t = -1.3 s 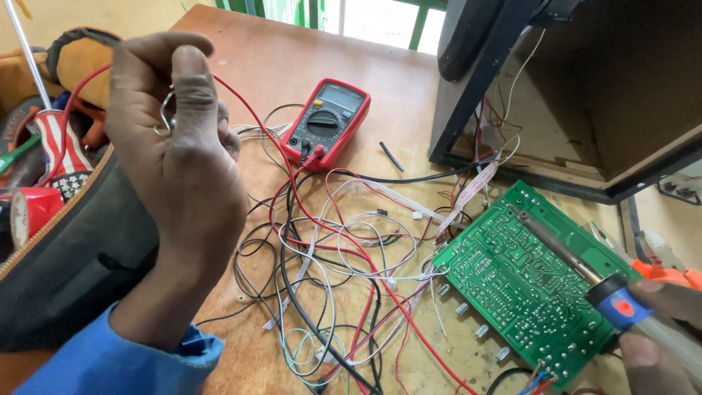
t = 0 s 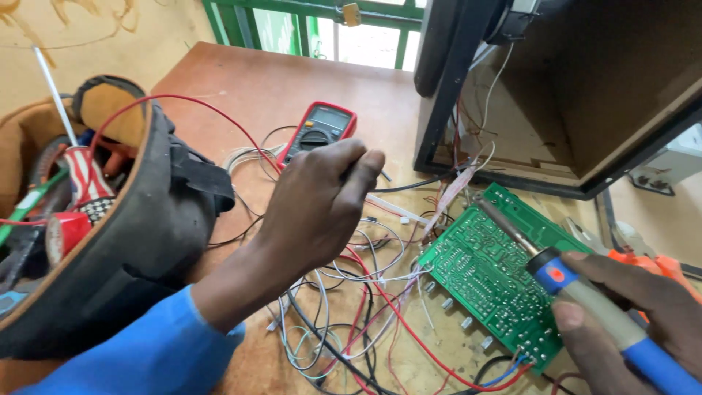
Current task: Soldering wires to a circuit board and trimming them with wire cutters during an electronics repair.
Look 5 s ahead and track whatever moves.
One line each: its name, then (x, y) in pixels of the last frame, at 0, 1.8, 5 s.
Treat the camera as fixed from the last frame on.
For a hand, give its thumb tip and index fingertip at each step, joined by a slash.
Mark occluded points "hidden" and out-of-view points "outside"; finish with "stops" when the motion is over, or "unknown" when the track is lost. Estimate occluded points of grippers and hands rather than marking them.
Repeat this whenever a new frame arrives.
blue and grey soldering iron: (552, 272) (599, 288) hidden
left hand: (377, 152)/(358, 191) (356, 223)/(364, 226) (335, 185)/(340, 201)
right hand: (559, 302)/(572, 256) (599, 310)/(612, 271) unknown

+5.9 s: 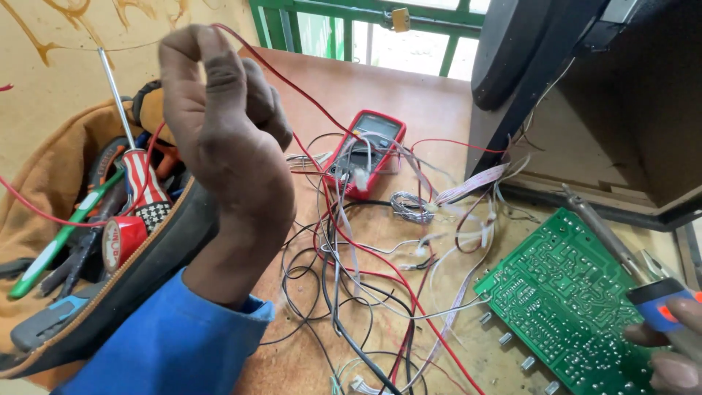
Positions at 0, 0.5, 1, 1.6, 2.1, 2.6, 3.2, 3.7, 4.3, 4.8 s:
blue and grey soldering iron: hidden hidden (687, 300) hidden hidden hidden outside outside outside outside
thin red wire with white connector: (280, 77) (300, 94) (576, 356) (533, 268) (595, 272) (627, 274) (617, 313) (595, 290) (599, 259) (451, 197)
left hand: (215, 38)/(227, 58) (232, 30)/(256, 54) (555, 355)/(590, 356) (434, 224)/(427, 217) (386, 189)/(392, 152) (462, 225)/(471, 198) (544, 328)/(547, 332) (529, 291)/(528, 301) (420, 186)/(431, 183) (297, 83)/(303, 74)

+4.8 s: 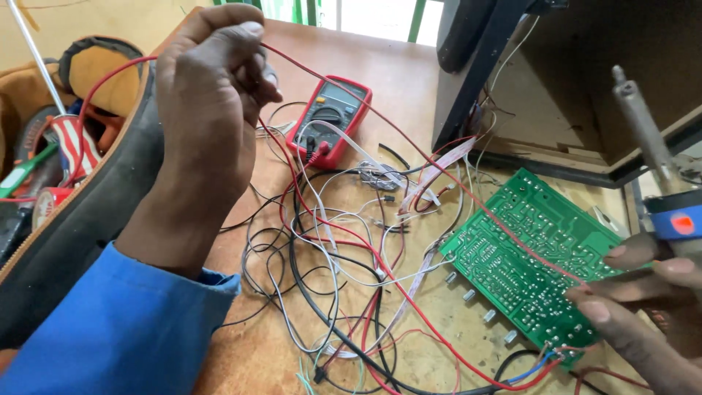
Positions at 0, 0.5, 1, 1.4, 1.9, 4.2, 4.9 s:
blue and grey soldering iron: (675, 217) (632, 237) (595, 235) (575, 238) (669, 257) hidden hidden
thin red wire with white connector: (428, 159) (415, 179) (499, 248) (485, 241) (557, 322) (501, 291) (514, 261)
left hand: (256, 34)/(262, 24) (247, 26)/(237, 7) (372, 113)/(367, 80) (584, 385)/(590, 362) (556, 343)/(554, 325) (492, 260)/(486, 268) (428, 192)/(414, 207)
right hand: (585, 340)/(611, 275) (573, 339)/(627, 270) (549, 335)/(603, 290) (538, 334)/(577, 284) (582, 356)/(664, 308) (607, 282)/(623, 263) (632, 276)/(643, 283)

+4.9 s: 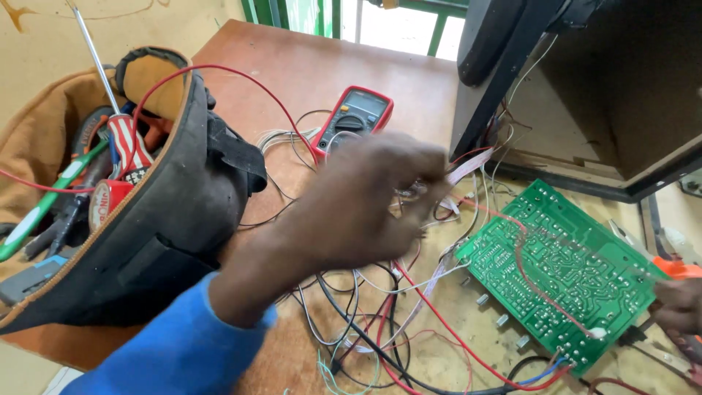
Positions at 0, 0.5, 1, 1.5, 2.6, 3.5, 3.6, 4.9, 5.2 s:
thin red wire with white connector: (524, 269) (540, 267) (575, 262) outside (611, 271) (604, 282) (595, 252) (597, 184) (606, 187)
orange-handled wire cutters: outside outside outside outside outside (689, 289) (653, 305) (626, 312) (624, 313)
left hand: (441, 190)/(427, 204) (283, 131)/(278, 137) (423, 167)/(467, 137) (585, 216)/(568, 266) (655, 257)/(641, 245) (571, 300)/(620, 186) (567, 305)/(635, 189) (556, 299)/(623, 204) (562, 306)/(634, 204)

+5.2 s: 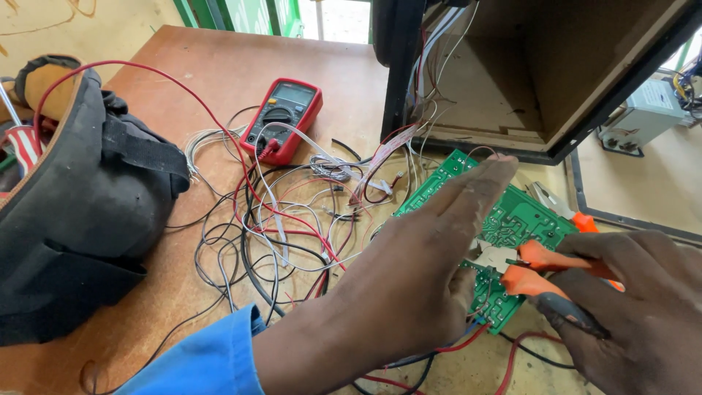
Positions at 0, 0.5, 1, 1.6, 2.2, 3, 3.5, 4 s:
thin red wire with white connector: (483, 148) (321, 116) hidden hidden (453, 208) (432, 246) (421, 251) (420, 265)
orange-handled wire cutters: (533, 270) (399, 203) (360, 196) (617, 232) (611, 231) (597, 230) stops
left hand: (460, 269)/(508, 161) (331, 178)/(320, 61) (212, 71)/(201, 42) (431, 150)/(472, 85) (457, 175)/(445, 157) (415, 249)/(412, 236) (401, 251)/(393, 263) (409, 275)/(410, 273)
right hand: (542, 292)/(518, 263) (412, 235)/(427, 218) (384, 227)/(388, 189) (608, 258)/(626, 250) (467, 242)/(461, 235) (449, 254)/(463, 233) (435, 258)/(436, 249) (418, 272)/(428, 274)

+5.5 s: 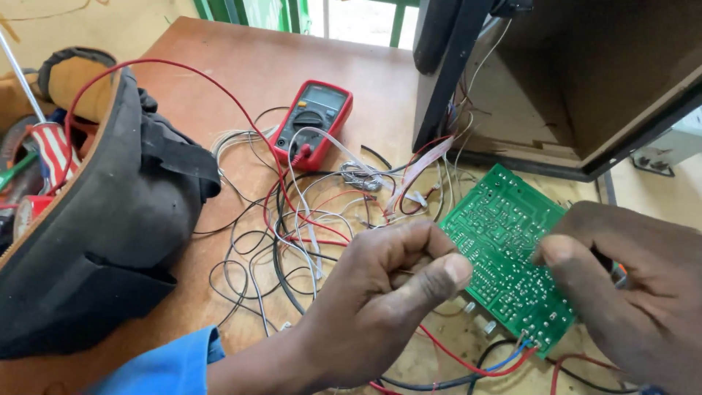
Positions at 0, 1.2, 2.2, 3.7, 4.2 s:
coil of solder wire: (360, 177) hidden (446, 204) hidden (363, 209)
thin red wire with white connector: (466, 269) (310, 111) (370, 258) hidden (429, 269)
left hand: (465, 267)/(443, 294) (288, 132)/(307, 142) (414, 241)/(435, 247) (359, 199)/(358, 210) (441, 264)/(425, 280)
right hand: (544, 244)/(537, 268) (374, 154)/(370, 153) (461, 201)/(433, 190) (480, 228)/(482, 251) (477, 236)/(487, 252)

